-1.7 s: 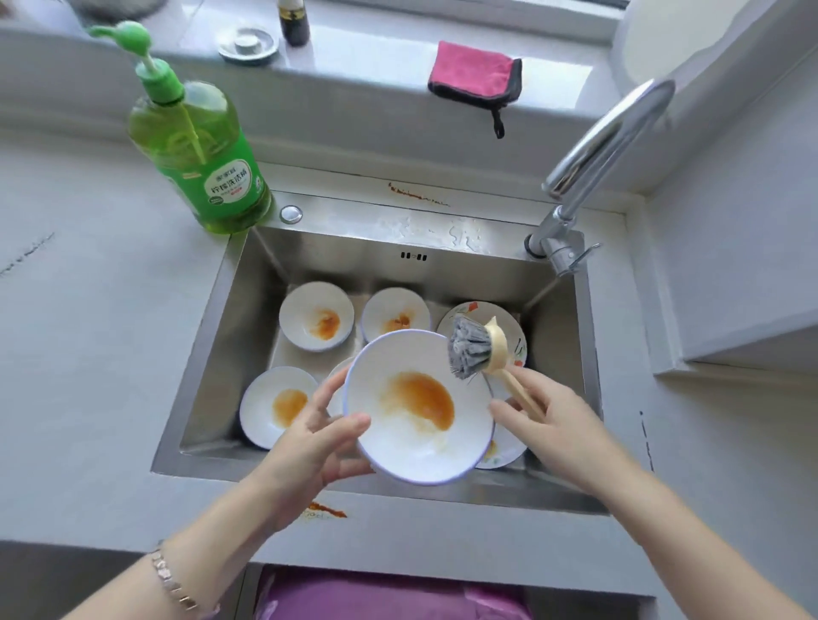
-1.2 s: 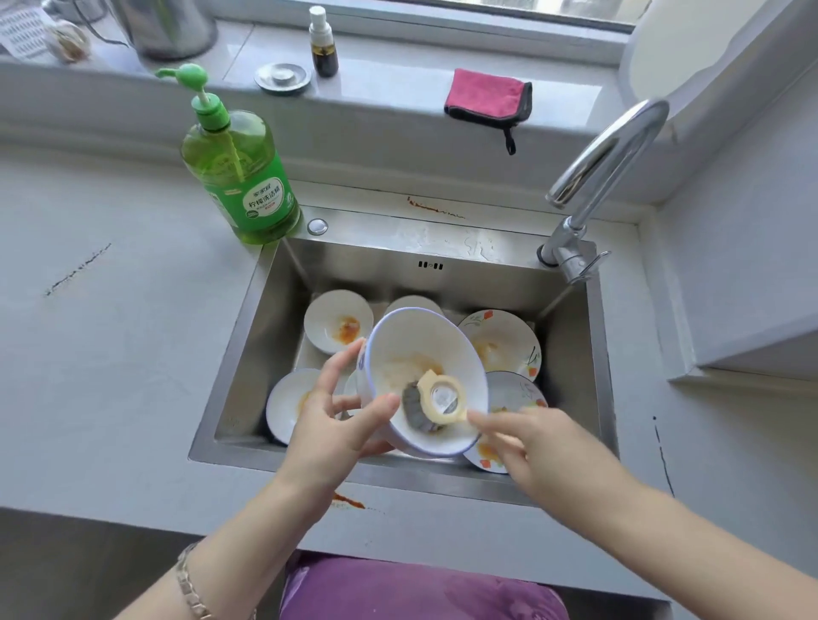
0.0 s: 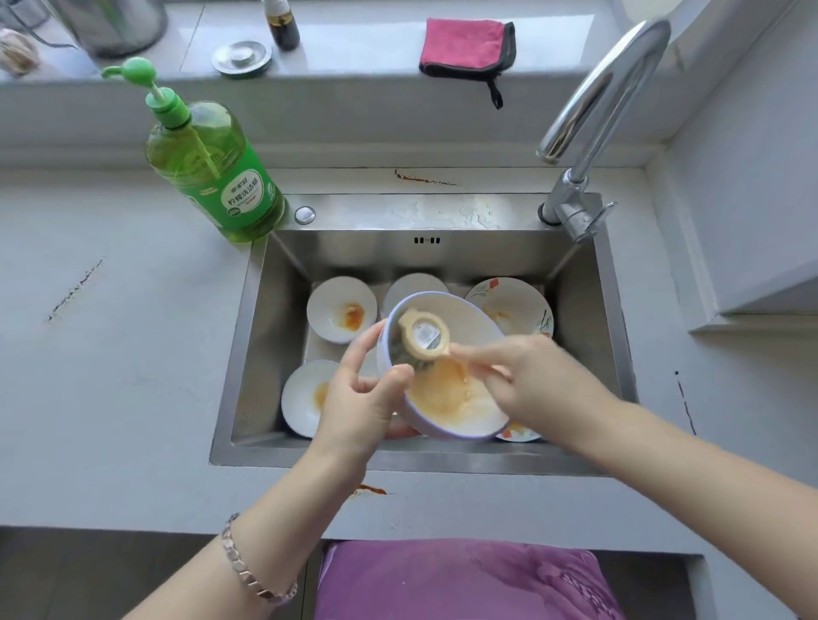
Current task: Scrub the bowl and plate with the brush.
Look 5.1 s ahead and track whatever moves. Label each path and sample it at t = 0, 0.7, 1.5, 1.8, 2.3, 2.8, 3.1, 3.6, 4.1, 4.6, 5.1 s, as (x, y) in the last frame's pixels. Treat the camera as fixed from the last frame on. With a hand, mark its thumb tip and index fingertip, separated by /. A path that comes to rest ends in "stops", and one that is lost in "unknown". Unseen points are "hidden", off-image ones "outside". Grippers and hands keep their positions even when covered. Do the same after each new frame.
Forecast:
long-handled dish brush: (432, 339) (448, 340) (447, 422) (502, 322) (502, 322) (529, 323) (517, 324) (459, 358) (447, 367) (459, 361) (461, 371)
white bowl with blue rim: (447, 366) (441, 376) (424, 384) (414, 378) (436, 366) (452, 324) (433, 296) (420, 337) (432, 350) (422, 355) (433, 368)
left hand: (411, 368)/(400, 319) (399, 375)/(392, 317) (390, 358)/(394, 318) (377, 351)/(382, 316) (399, 327)/(421, 310) (448, 383)/(395, 306) (419, 336)/(365, 285) (395, 333)/(397, 277) (399, 337)/(409, 298) (393, 332)/(398, 301) (400, 340)/(411, 307)
right hand: (472, 361)/(440, 341) (484, 360)/(451, 347) (476, 421)/(445, 418) (534, 345)/(508, 318) (485, 370)/(484, 359) (493, 364)/(508, 362) (484, 341)/(486, 350) (491, 371)/(453, 351) (491, 386)/(444, 356) (496, 367)/(452, 354) (500, 377)/(453, 367)

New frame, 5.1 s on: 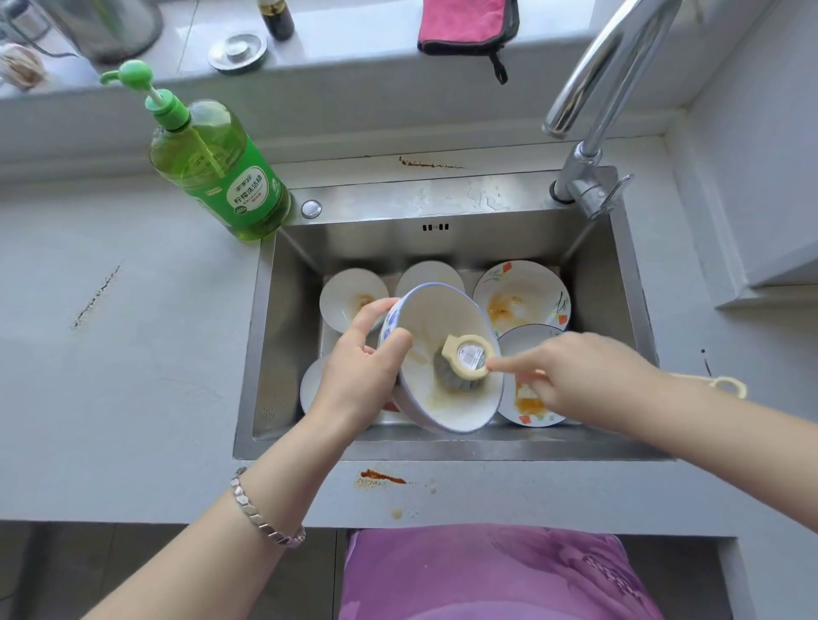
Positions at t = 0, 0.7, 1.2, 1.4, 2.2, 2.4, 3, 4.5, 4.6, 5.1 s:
long-handled dish brush: (473, 359) (462, 322) (479, 315) (460, 320) (492, 341) (458, 357) (530, 304) (486, 322) (478, 323) (496, 312)
white bowl with blue rim: (444, 358) (471, 369) (462, 343) (467, 349) (438, 353) (445, 351) (428, 344) (430, 372) (434, 379) (446, 378)
left hand: (409, 331)/(418, 297) (422, 353)/(428, 314) (407, 325)/(413, 291) (425, 330)/(425, 296) (384, 333)/(389, 306) (395, 332)/(400, 302) (378, 343)/(382, 325) (422, 374)/(428, 359) (437, 382)/(436, 364) (447, 393)/(451, 375)
right hand: (513, 364)/(465, 356) (541, 334)/(483, 336) (551, 338)/(494, 328) (531, 352)/(474, 341) (550, 350)/(492, 358) (520, 361)/(457, 366) (530, 329)/(527, 304) (511, 339)/(479, 323) (504, 345)/(469, 326) (517, 333)/(484, 315)

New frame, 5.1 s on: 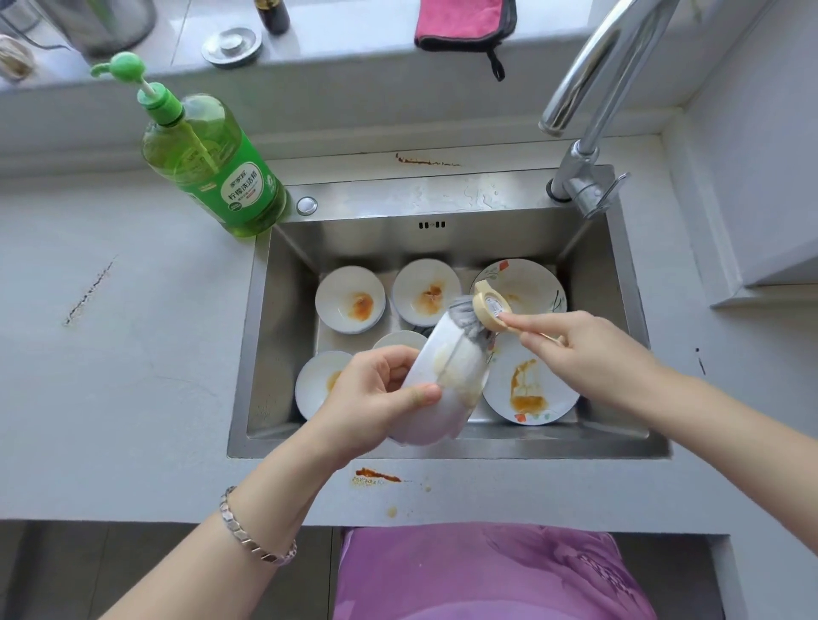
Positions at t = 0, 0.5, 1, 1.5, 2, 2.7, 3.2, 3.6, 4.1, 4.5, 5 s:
long-handled dish brush: (492, 311) (450, 346) (430, 362) (464, 304) (490, 302) (481, 323) (494, 326) (474, 323) (484, 291) (453, 316) (482, 298)
white bowl with blue rim: (441, 377) (412, 347) (400, 329) (409, 337) (412, 353) (410, 362) (407, 357) (392, 276) (403, 261) (391, 256) (399, 252)
left hand: (442, 392)/(447, 374) (403, 322)/(417, 317) (384, 297)/(395, 298) (398, 313)/(408, 308) (400, 343)/(415, 335) (398, 354)/(412, 345) (386, 343)/(404, 335) (359, 263)/(368, 260) (397, 256)/(393, 249) (383, 247)/(375, 241) (386, 245)/(377, 243)
right hand: (513, 331)/(480, 313) (486, 396)/(450, 352) (487, 408)/(440, 355) (498, 356)/(465, 310) (515, 337)/(482, 308) (511, 356)/(482, 321) (520, 348)/(495, 323) (484, 351)/(470, 322) (485, 325)/(482, 282) (460, 362)/(450, 317) (485, 337)/(481, 299)

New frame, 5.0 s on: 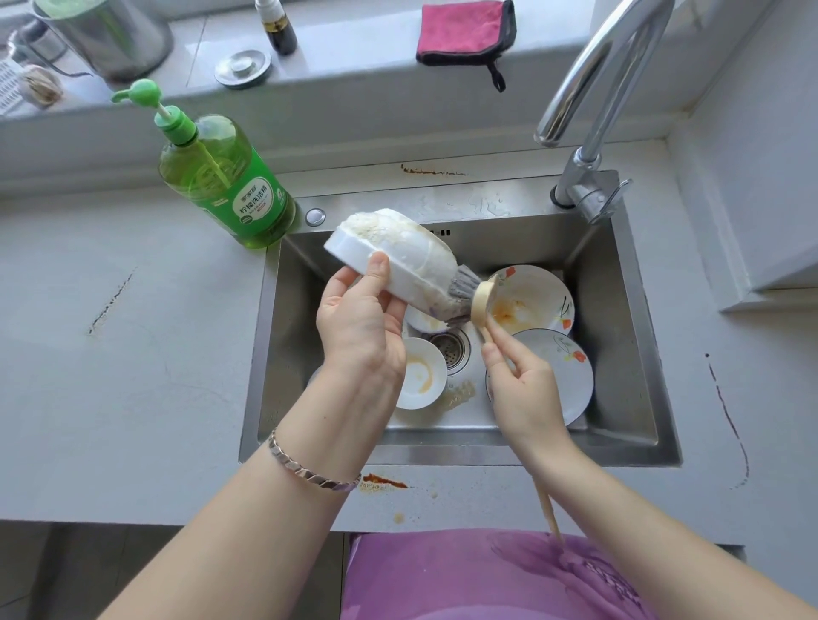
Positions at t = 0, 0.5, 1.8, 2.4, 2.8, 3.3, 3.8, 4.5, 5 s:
long-handled dish brush: (482, 306) (513, 320) (485, 314) (517, 368) (505, 361) (498, 352) (490, 336) (502, 259) (503, 286)
white bowl with blue rim: (399, 262) (436, 300) (417, 349) (407, 359) (417, 361) (413, 364) (398, 370) stops
white bowl with blue rim: (426, 321) (426, 321) (426, 321) (426, 321) (426, 321) (426, 321) (415, 263) (375, 232) (360, 329)
left hand: (386, 256)/(378, 254) (403, 286)/(409, 274) (392, 326)/(393, 319) (401, 359)/(402, 357) (410, 379)/(412, 376) (419, 365)/(414, 366) (410, 319)/(404, 294) (386, 330)/(394, 281) (389, 370)/(379, 318)
right hand: (485, 344)/(481, 307) (516, 349)/(509, 319) (498, 347)/(483, 314) (526, 390)/(516, 373) (512, 380)/(503, 361) (506, 371)/(496, 353) (497, 356)/(487, 338) (483, 300)/(499, 258) (501, 354)/(496, 284)

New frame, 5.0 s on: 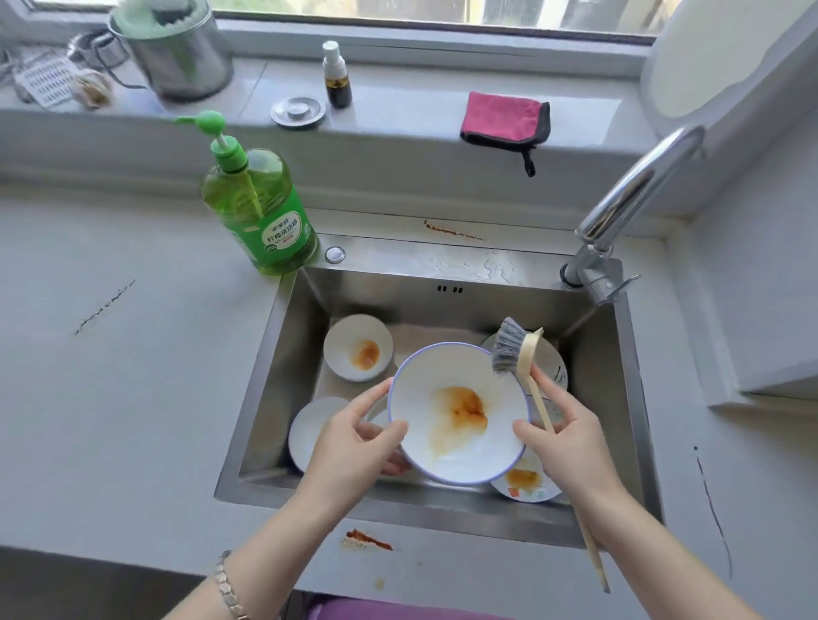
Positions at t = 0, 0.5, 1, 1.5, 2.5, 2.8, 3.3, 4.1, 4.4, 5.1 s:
long-handled dish brush: (527, 359) (512, 365) (425, 424) (445, 438) (429, 440) (428, 438) (421, 474) (499, 394) (494, 379) (504, 371)
white bowl with blue rim: (458, 413) (440, 433) (441, 462) (418, 423) (415, 427) (416, 436) (420, 459) (412, 452) (434, 487) (436, 414)
left hand: (407, 427)/(404, 373) (406, 426)/(390, 364) (414, 434)/(407, 375) (390, 402)/(383, 349) (380, 397)/(384, 347) (382, 413)/(390, 351) (391, 410)/(410, 360) (383, 400)/(394, 363) (395, 426)/(423, 386) (435, 466)/(374, 385)
right hand: (518, 426)/(520, 356) (536, 418)/(512, 381) (457, 442)/(430, 424) (477, 453)/(446, 439) (464, 461)/(432, 444) (462, 456)/(431, 444) (463, 476)/(429, 476) (531, 421)/(500, 395) (482, 433)/(493, 380) (476, 437)/(493, 384)

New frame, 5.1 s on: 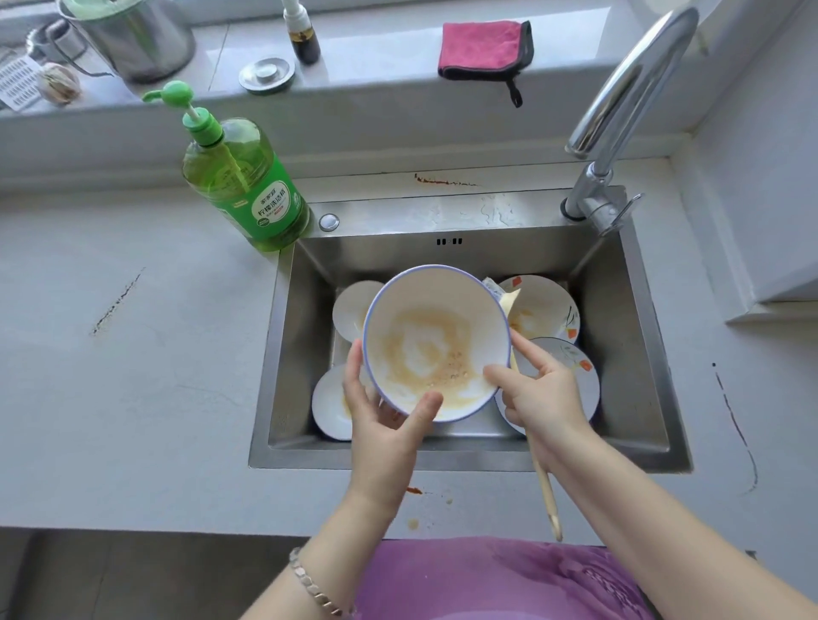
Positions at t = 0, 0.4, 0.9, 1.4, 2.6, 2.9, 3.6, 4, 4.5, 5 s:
long-handled dish brush: (507, 306) (538, 284) (400, 384) (410, 391) (443, 369) (454, 350) (467, 366) (448, 413) (463, 352) (448, 348)
white bowl with blue rim: (436, 343) (393, 344) (410, 355) (407, 354) (404, 361) (423, 388) (412, 376) (413, 382) (427, 389) (434, 388)
left hand: (447, 401)/(379, 333) (347, 341)/(331, 301) (380, 327)/(374, 295) (377, 324)/(377, 292) (383, 328)/(386, 299) (400, 359)/(398, 321) (384, 339)/(382, 318) (387, 336)/(388, 323) (389, 327)/(405, 329) (391, 328)/(406, 332)
right hand: (486, 373)/(499, 321) (532, 330)/(530, 286) (435, 400)/(396, 397) (446, 407)/(412, 403) (511, 398)/(464, 384) (510, 374)/(473, 369) (513, 370)/(468, 349) (511, 446)/(467, 434) (533, 365)/(479, 362) (512, 371)/(464, 360)

